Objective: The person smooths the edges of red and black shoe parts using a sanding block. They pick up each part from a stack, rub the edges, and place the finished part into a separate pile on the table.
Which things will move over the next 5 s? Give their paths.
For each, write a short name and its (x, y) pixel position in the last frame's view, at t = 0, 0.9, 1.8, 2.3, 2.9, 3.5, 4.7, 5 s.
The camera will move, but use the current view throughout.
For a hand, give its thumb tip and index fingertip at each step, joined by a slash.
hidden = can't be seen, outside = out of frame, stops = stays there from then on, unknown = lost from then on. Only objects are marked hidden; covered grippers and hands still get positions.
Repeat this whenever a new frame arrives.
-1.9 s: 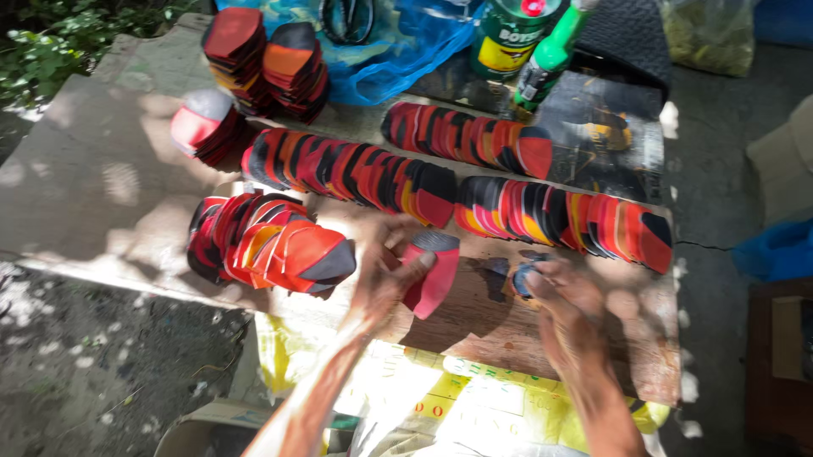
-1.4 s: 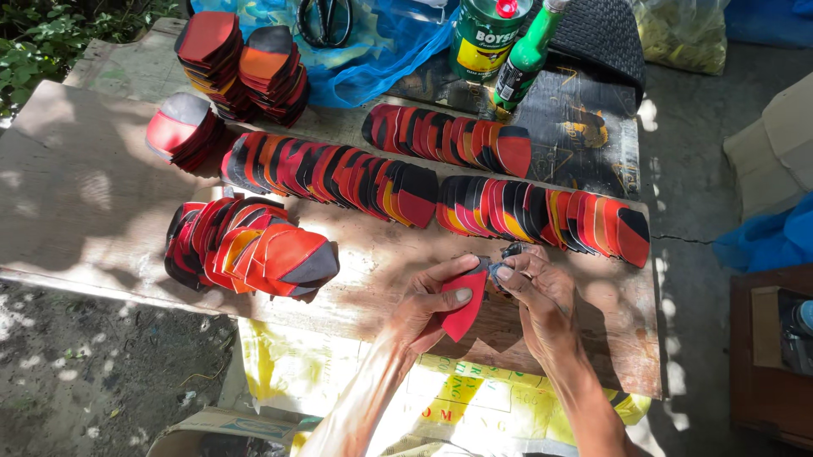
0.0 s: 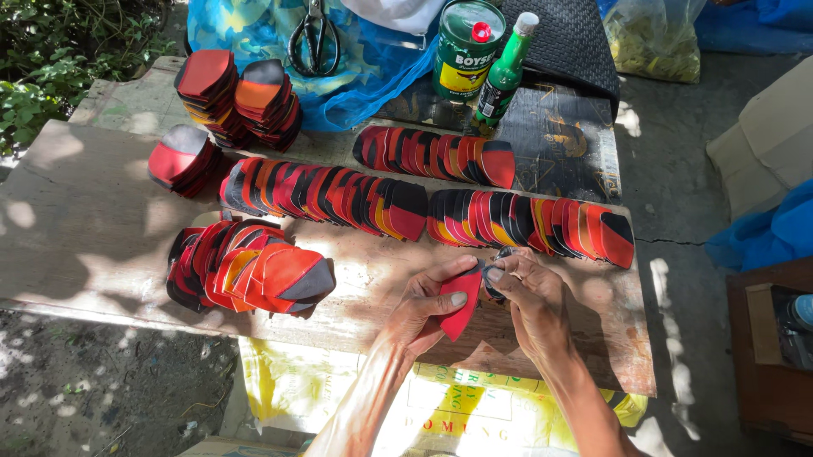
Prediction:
red and black shoe part: (460, 300) (472, 279) (475, 272) (466, 262) (469, 270) (485, 267) (492, 234) (522, 162)
small blue-gray sanding block: (490, 274) (492, 280) (493, 280) (482, 290) (488, 294) (499, 296) (557, 271) (519, 288)
left hand: (460, 301)/(469, 263) (471, 291)/(481, 242) (476, 291)/(484, 234) (467, 282)/(472, 223) (469, 295)/(478, 232) (484, 292)/(490, 227) (482, 237)/(493, 199) (517, 161)/(525, 133)
right hand: (494, 281)/(493, 276) (494, 287)/(492, 284) (498, 287)/(492, 279) (482, 299)/(485, 292) (487, 301)/(487, 289) (498, 306)/(499, 294) (554, 279)/(556, 274) (526, 288)/(534, 285)

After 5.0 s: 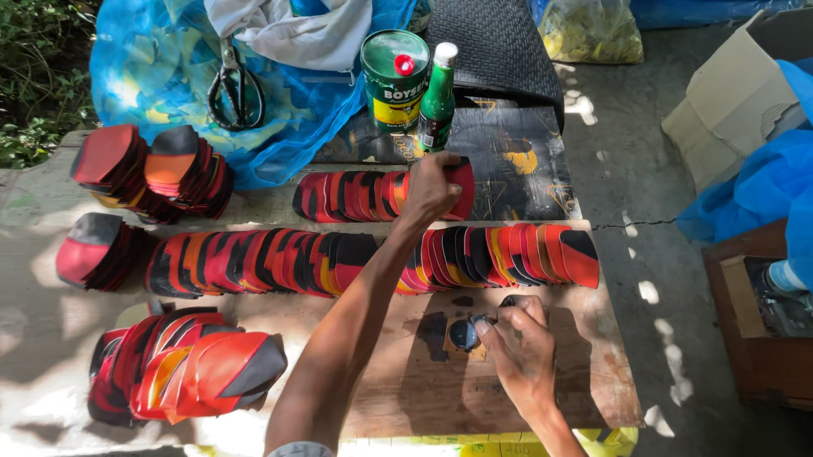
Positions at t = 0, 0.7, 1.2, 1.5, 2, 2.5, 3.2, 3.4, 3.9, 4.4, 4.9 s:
red and black shoe part: (460, 187) (439, 196) stops
orange-red and black shoe part: (240, 366) (240, 366) (267, 367) (266, 361) (387, 346) (422, 336) (429, 364) (427, 364) (430, 361) (434, 337) (428, 315)
small blue-gray sanding block: (475, 329) (470, 326) (469, 329) (473, 330) (467, 327) (475, 307) (455, 328) (455, 326) (452, 326) (450, 325) (445, 343)
left hand: (455, 185)/(457, 155) (445, 189)/(443, 154) (270, 367)/(269, 321) (269, 368)/(271, 331) (381, 336)/(372, 296) (417, 340)/(425, 303) (422, 364)/(443, 325) (421, 367)/(439, 327) (426, 356)/(443, 315) (426, 342)/(433, 296) (425, 344)/(428, 277)
right hand: (482, 328)/(491, 322) (480, 330)/(474, 319) (486, 335)/(478, 317) (478, 339)/(479, 323) (476, 328)/(483, 317) (483, 318)/(483, 304) (462, 331)/(461, 325) (463, 328)/(463, 323) (459, 334)/(458, 330) (456, 335)/(457, 328) (448, 346)/(451, 336)

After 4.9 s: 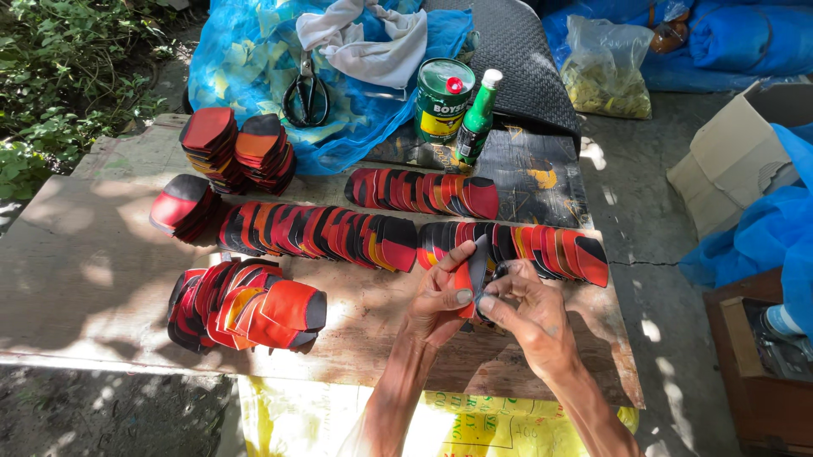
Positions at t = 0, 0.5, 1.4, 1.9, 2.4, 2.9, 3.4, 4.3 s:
orange-red and black shoe part: (471, 275) (463, 268) (462, 273) (461, 275) (465, 272) (466, 304) (480, 252) (499, 202)
small blue-gray sanding block: (483, 301) (473, 307) (482, 305) (482, 301) (479, 297) (493, 269) (528, 291) (501, 303)
left hand: (467, 297)/(473, 246) (463, 288)/(465, 238) (467, 292)/(466, 242) (458, 290)/(464, 245) (459, 287)/(464, 243) (453, 315)/(471, 274) (475, 254)/(482, 228) (497, 193)/(504, 174)
right hand: (486, 302)/(488, 296) (482, 309)/(485, 302) (485, 309)/(490, 299) (488, 306)/(487, 297) (476, 314)/(480, 305) (504, 273)/(506, 267) (529, 294)/(530, 285) (510, 299)/(513, 296)

